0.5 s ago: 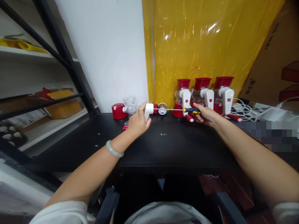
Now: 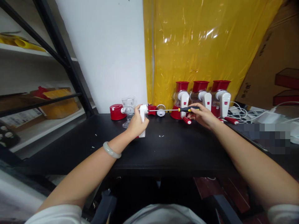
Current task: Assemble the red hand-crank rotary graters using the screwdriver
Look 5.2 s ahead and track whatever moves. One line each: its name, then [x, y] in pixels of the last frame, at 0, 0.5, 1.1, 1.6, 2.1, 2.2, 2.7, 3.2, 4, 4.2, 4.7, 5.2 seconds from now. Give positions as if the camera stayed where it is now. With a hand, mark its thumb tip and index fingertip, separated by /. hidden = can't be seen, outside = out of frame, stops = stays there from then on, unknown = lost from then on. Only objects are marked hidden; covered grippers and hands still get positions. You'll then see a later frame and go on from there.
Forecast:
black and yellow screwdriver: [179, 110] [180, 109] [181, 109] [180, 109] [181, 108] [181, 108] [181, 109] [182, 109] [182, 109] [182, 110] [183, 109] [190, 109]
left hand: [145, 119]/[142, 105] [146, 119]/[142, 105] [146, 119]/[143, 104] [146, 119]/[142, 104] [146, 118]/[143, 104] [146, 118]/[143, 104] [146, 118]/[142, 104] [146, 118]/[142, 104] [147, 119]/[144, 105] [147, 119]/[144, 104] [146, 118]/[143, 104] [150, 121]/[149, 109]
right hand: [191, 109]/[191, 107] [191, 109]/[192, 105] [193, 105]/[192, 109] [192, 108]/[193, 106] [193, 106]/[194, 107] [193, 106]/[194, 107] [194, 105]/[195, 109] [194, 104]/[194, 110] [194, 103]/[195, 108] [194, 102]/[193, 110] [195, 101]/[193, 110] [205, 98]/[205, 104]

